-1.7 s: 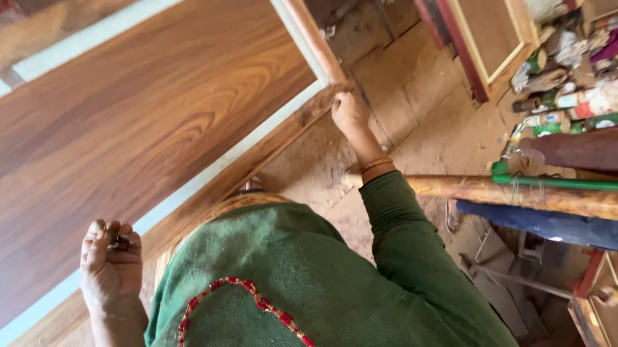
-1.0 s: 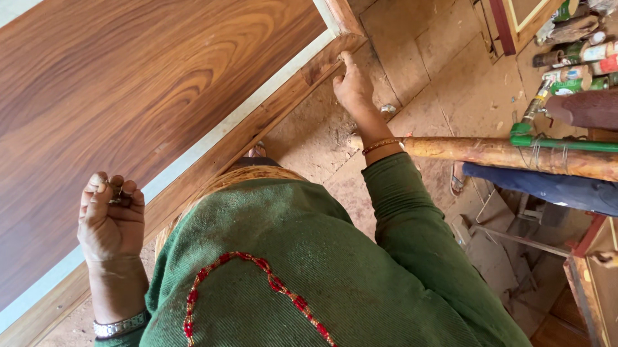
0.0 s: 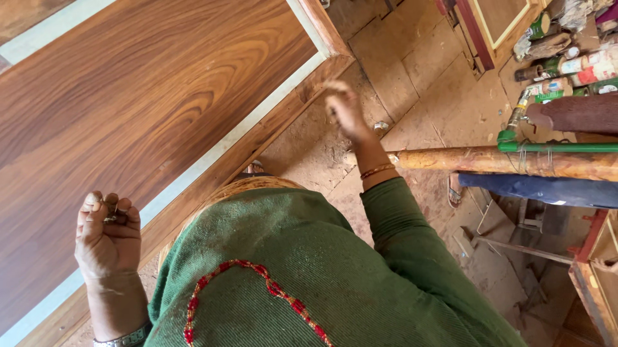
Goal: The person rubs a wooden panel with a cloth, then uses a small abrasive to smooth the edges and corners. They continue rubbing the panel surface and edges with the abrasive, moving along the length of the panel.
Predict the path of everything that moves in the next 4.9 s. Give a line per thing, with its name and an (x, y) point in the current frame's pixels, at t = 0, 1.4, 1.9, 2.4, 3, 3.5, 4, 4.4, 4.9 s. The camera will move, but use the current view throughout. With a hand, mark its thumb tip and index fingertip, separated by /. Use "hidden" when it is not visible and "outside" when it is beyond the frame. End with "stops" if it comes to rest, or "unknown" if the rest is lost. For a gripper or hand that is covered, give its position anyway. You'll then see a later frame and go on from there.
small brown lump of abrasive or filler: (113, 214) (121, 212) (122, 213) (117, 213) (125, 207) (121, 205) (118, 210) (121, 208) (128, 211)
left hand: (99, 203)/(95, 199) (106, 202)/(101, 197) (107, 201)/(103, 197) (101, 202)/(97, 197) (111, 196)/(108, 191) (107, 194)/(103, 189) (103, 198)/(99, 194) (105, 197)/(104, 193) (112, 200)/(109, 195)
right hand: (328, 105)/(324, 87) (334, 95)/(332, 75) (320, 114)/(321, 85) (338, 87)/(338, 71) (331, 98)/(338, 68) (316, 116)/(322, 84) (322, 111)/(319, 90) (320, 115)/(325, 85) (337, 98)/(325, 84)

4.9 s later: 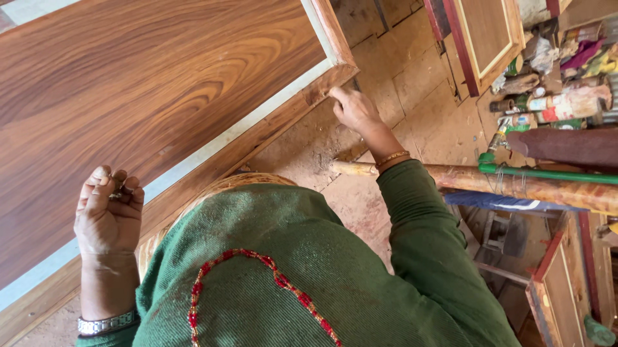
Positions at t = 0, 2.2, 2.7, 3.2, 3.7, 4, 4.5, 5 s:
small brown lump of abrasive or filler: (120, 192) hidden (106, 202) (142, 183) (143, 184) (87, 203) (66, 222) (88, 152)
left hand: (104, 179)/(102, 173) (95, 187)/(99, 184) (93, 192)/(89, 186) (138, 182)/(141, 176) (141, 184)/(143, 177) (82, 202)/(80, 195) (54, 221)/(52, 219) (81, 154)/(83, 148)
right hand: (337, 105)/(327, 90) (301, 104)/(302, 82) (306, 124)/(308, 101) (208, 175)/(198, 161) (238, 151)/(234, 134) (319, 120)/(321, 95) (325, 118)/(315, 94) (320, 118)/(308, 97)

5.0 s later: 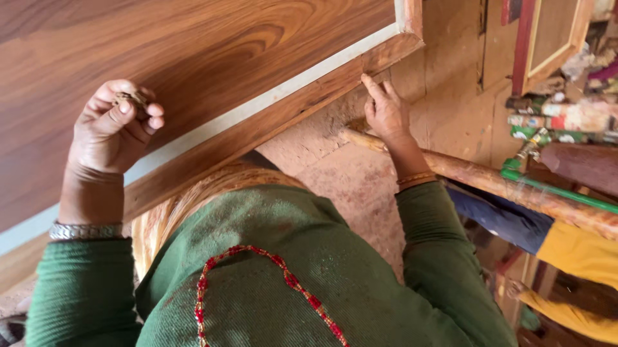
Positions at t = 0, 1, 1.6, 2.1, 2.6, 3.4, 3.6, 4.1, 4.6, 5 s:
small brown lump of abrasive or filler: (130, 101) (154, 95) (163, 96) (164, 90) (232, 124) (217, 156) (224, 153) (182, 167) (87, 224) (94, 204)
left hand: (123, 103)/(125, 96) (147, 100)/(155, 94) (158, 102)/(167, 93) (159, 95)/(165, 85) (229, 122)/(232, 112) (212, 148)/(216, 146) (221, 150)/(224, 144) (182, 162)/(189, 162) (86, 215)/(99, 213) (70, 225)/(89, 212)
right hand: (371, 99)/(366, 75) (356, 104)/(361, 78) (365, 100)/(374, 75) (368, 96)/(368, 83) (249, 135)/(249, 115) (221, 156)/(207, 151) (228, 153)/(218, 149) (184, 177)/(168, 165) (78, 229)/(68, 222) (136, 205)/(124, 195)

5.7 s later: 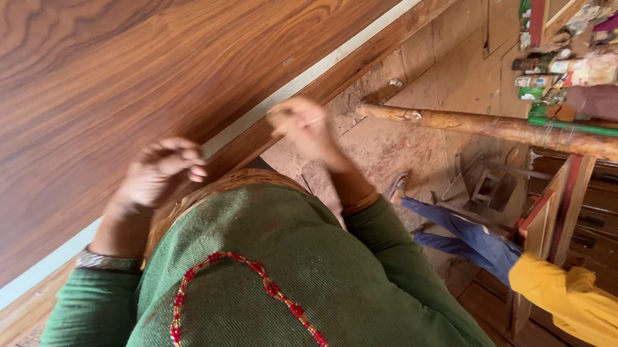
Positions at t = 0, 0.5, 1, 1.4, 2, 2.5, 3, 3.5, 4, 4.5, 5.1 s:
small brown lump of abrasive or filler: (191, 159) (145, 162) (143, 160) (144, 160) (145, 157) (142, 158) (140, 158) (141, 157) (130, 157) (114, 160) hidden
left hand: (189, 157)/(193, 151) (136, 162)/(143, 157) (134, 159)/(140, 155) (134, 159)/(142, 159) (133, 157)/(140, 148) (131, 155)/(138, 149) (130, 155)/(138, 151) (131, 154)/(139, 148) (119, 157)/(129, 155) (100, 152)/(113, 151) (121, 144)/(126, 142)
right hand: (274, 115)/(271, 114) (363, 68)/(365, 63) (362, 66)/(361, 63) (349, 94)/(365, 57) (350, 93)/(357, 63) (372, 78)/(373, 58) (344, 93)/(357, 65) (348, 98)/(339, 85) (411, 71)/(413, 66) (398, 80)/(400, 77) (386, 32)/(388, 28)

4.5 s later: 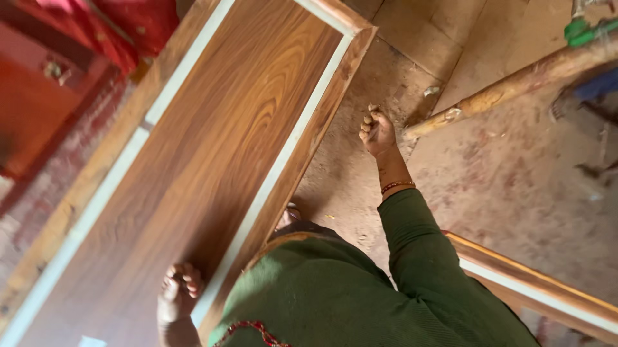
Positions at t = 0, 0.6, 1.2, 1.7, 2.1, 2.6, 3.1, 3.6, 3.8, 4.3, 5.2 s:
small brown lump of abrasive or filler: (182, 282) hidden hidden (189, 296) outside outside outside outside outside outside outside
left hand: (171, 281)/(181, 277) (189, 270)/(193, 266) (188, 285)/(185, 289) (187, 284)/(185, 286) outside outside outside outside outside outside outside
right hand: (374, 111)/(373, 108) (321, 96)/(320, 93) (268, 198)/(259, 189) (268, 186)/(259, 176) (201, 229)/(191, 207) (89, 250)/(71, 223) (99, 227)/(74, 208) (101, 227)/(79, 202) (101, 235)/(76, 212) (81, 247)/(86, 212) (61, 271)/(74, 229)

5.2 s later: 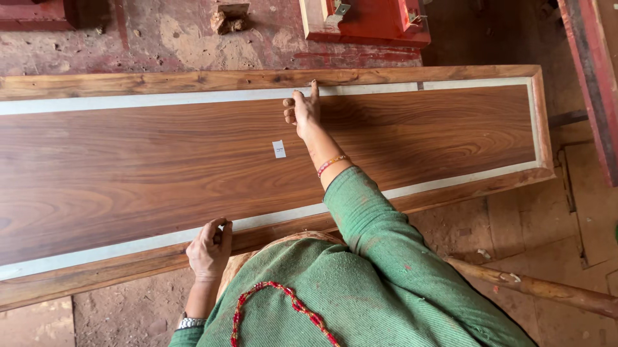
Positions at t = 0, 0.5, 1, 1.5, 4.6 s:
long wooden panel with white taped border: (268, 156) (268, 156) (268, 156) (268, 156) (292, 165)
left hand: (229, 223)/(224, 220) (229, 223)/(223, 220) (230, 222)/(227, 219) (236, 222)/(232, 220) (120, 234)/(119, 234)
right hand: (294, 93)/(318, 83) (280, 99)/(297, 82) (292, 90)/(318, 79) (308, 82)/(306, 80) (374, 184)/(380, 172)

